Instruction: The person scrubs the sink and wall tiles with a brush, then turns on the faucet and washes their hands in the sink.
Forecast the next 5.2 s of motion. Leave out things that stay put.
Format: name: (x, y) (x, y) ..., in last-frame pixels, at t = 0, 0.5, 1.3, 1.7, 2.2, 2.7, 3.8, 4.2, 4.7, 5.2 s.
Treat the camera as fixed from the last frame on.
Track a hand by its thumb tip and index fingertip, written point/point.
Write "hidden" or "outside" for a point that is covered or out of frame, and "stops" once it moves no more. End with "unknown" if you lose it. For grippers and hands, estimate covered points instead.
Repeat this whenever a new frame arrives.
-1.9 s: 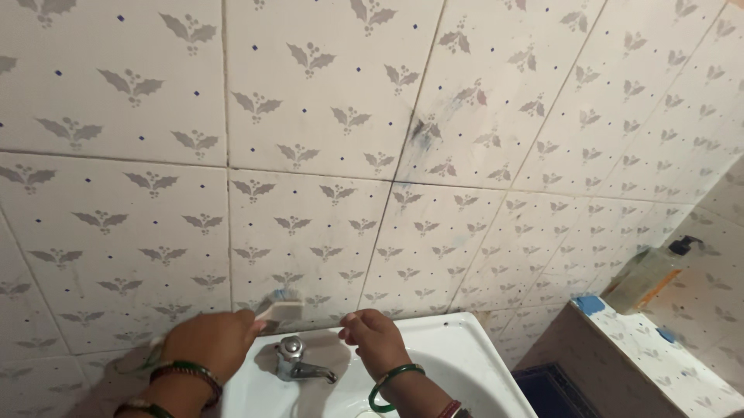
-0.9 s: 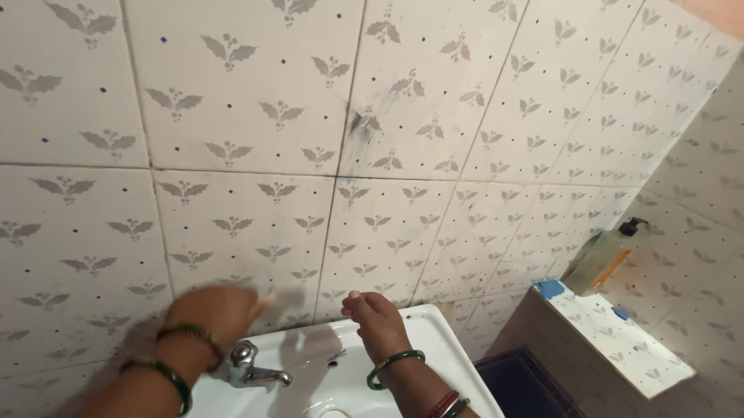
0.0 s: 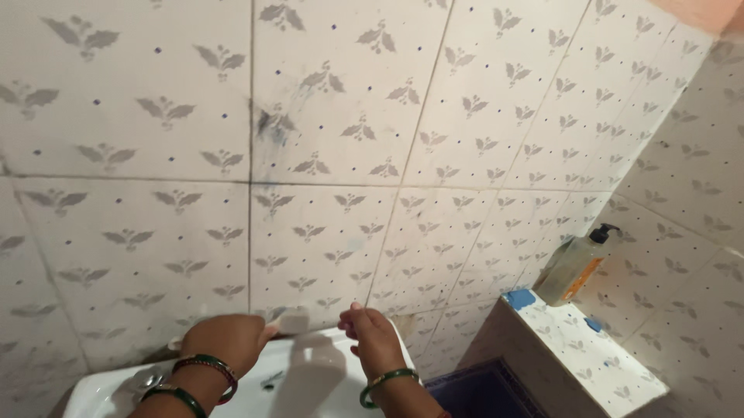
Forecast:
white scrub brush: (282, 322) (315, 311) (381, 317) (391, 320) (398, 304) (418, 269) (352, 254) (281, 293) (229, 343) (242, 347)
left hand: (278, 321)/(258, 335) (310, 310)/(287, 328) (380, 313)/(360, 323) (389, 320)/(370, 333) (394, 307)/(375, 321) (413, 273)/(394, 288) (343, 262)/(318, 287) (266, 303)/(238, 320) (221, 344)/(195, 348) (235, 345)/(212, 348)
right hand: (356, 306)/(342, 321) (379, 306)/(365, 322) (430, 305)/(412, 321) (442, 299)/(423, 315) (442, 298)/(424, 315) (448, 295)/(429, 302) (411, 303)/(391, 316) (375, 309)/(359, 327) (346, 312)/(329, 329) (334, 312)/(321, 330)

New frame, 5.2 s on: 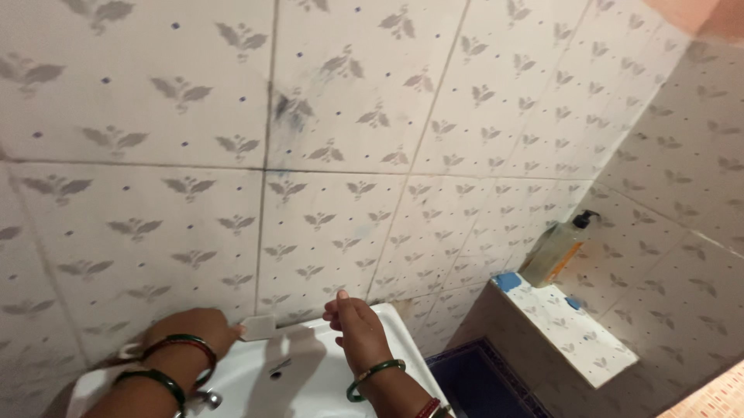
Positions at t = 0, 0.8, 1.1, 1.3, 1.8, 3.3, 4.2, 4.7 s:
white scrub brush: (248, 330) (197, 336) (146, 348) (105, 353) (144, 345) (183, 309) (261, 292) (289, 257)
left hand: (241, 328)/(216, 332) (187, 336)/(154, 348) (136, 350)/(97, 355) (91, 354)/(51, 380) (131, 347)/(99, 353) (183, 303)/(148, 311) (259, 295)/(224, 297) (288, 249)/(259, 263)
right hand: (342, 294)/(329, 311) (265, 311)/(256, 331) (256, 313)/(248, 332) (256, 315)/(249, 332) (262, 312)/(255, 329) (277, 311)/(269, 329) (334, 310)/(323, 325) (361, 303)/(347, 318)

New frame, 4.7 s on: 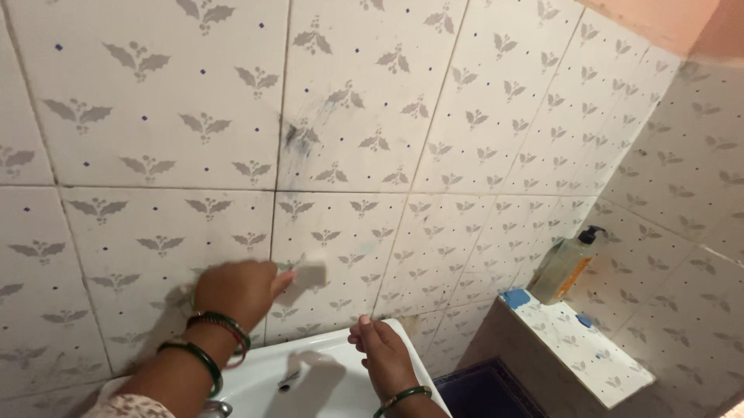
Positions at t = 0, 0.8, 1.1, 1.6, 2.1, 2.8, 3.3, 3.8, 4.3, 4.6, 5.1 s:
white scrub brush: (295, 273) (281, 131) (292, 170) (317, 268) (334, 297) (301, 271) (274, 298) (220, 316) (143, 371) (64, 342) (68, 397)
left hand: (294, 266)/(268, 279) (272, 139)/(244, 172) (279, 171)/(251, 203) (317, 255)/(290, 273) (336, 294)/(311, 302) (290, 280)/(263, 294) (255, 316)/(258, 320) (219, 377)/(212, 361) outside/(156, 394) outside/(106, 413) outside
right hand: (365, 316)/(352, 331) (372, 316)/(360, 330) (372, 315)/(362, 328) (379, 317)/(368, 332) (396, 320)/(384, 332) (390, 324)/(379, 337) (312, 353)/(307, 357) (247, 334)/(260, 353) (159, 366)/(201, 363) (104, 347)/(149, 344) (84, 387)/(110, 381)

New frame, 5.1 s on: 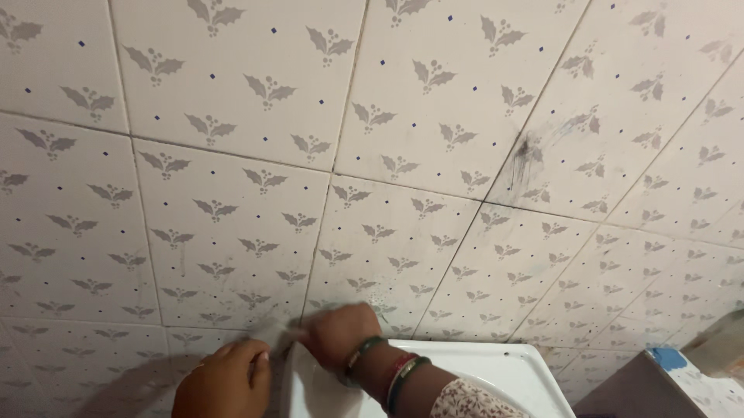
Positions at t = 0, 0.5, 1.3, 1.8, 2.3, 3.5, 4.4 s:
white scrub brush: (279, 336) (285, 337) (381, 325) (375, 336) (373, 337) (422, 339) (402, 327)
left hand: (262, 360)/(261, 349) (266, 362)/(264, 358) (292, 346)/(290, 342) (297, 355)/(295, 346) (364, 398)/(360, 344) (376, 394)/(360, 353) (374, 396)/(358, 351)
right hand: (293, 332)/(303, 332) (294, 330)/(329, 336) (400, 325)/(423, 329) (396, 338)/(392, 338) (398, 342)/(396, 342) (440, 343)/(460, 361) (424, 333)/(444, 336)

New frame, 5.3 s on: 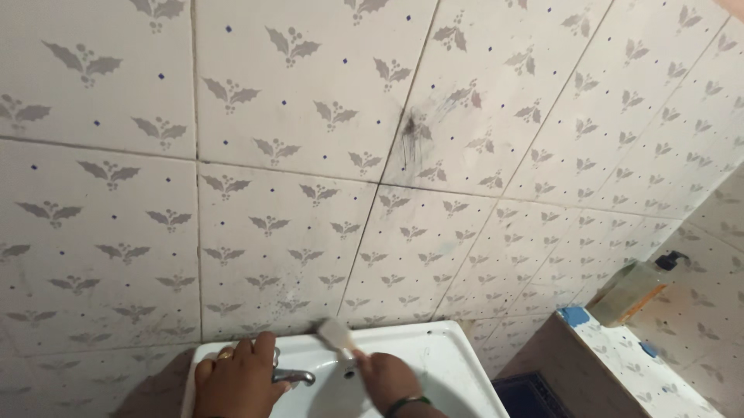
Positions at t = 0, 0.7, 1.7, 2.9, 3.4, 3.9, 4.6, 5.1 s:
white scrub brush: (344, 341) (349, 371) hidden outside stops
chrome faucet knob: (271, 356) (268, 350) (247, 370) (272, 357) stops
left hand: (286, 391)/(266, 350) (283, 386)/(265, 351) (275, 342)/(250, 355) (302, 390)/(315, 390) (323, 393)/(327, 394) (342, 201)/(342, 198) (288, 390)/(299, 385) (298, 382)/(303, 394)
right hand: (358, 354)/(369, 378) (365, 367)/(371, 403) (311, 377)/(307, 387) (330, 386)/(321, 388) (341, 396)/(330, 392) (377, 201)/(370, 204) (328, 379)/(316, 386) (335, 380)/(324, 390)

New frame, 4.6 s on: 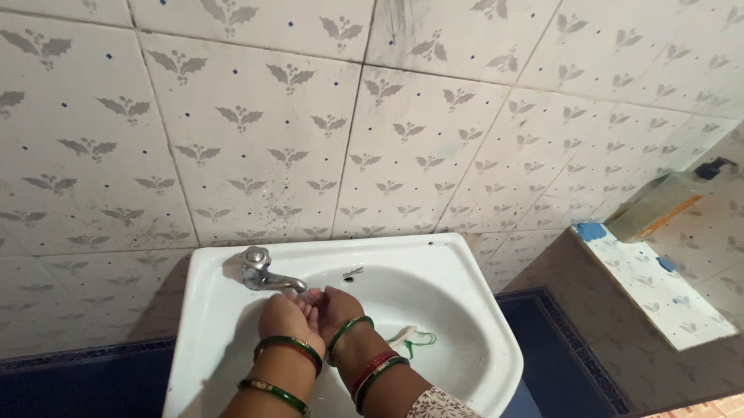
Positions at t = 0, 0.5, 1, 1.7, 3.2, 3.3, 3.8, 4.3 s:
left hand: (286, 296)/(297, 292) (297, 290)/(302, 301) (323, 300)/(321, 305) (271, 27)/(287, 19) (295, 305)/(302, 296) (293, 310)/(299, 303) (317, 284)/(324, 272) (268, 215)/(277, 213)
right hand: (328, 289)/(316, 294) (336, 290)/(324, 298) (344, 295)/(336, 299) outside (330, 282)/(316, 295) (329, 285)/(316, 299) (347, 266)/(330, 272) (311, 195)/(295, 198)

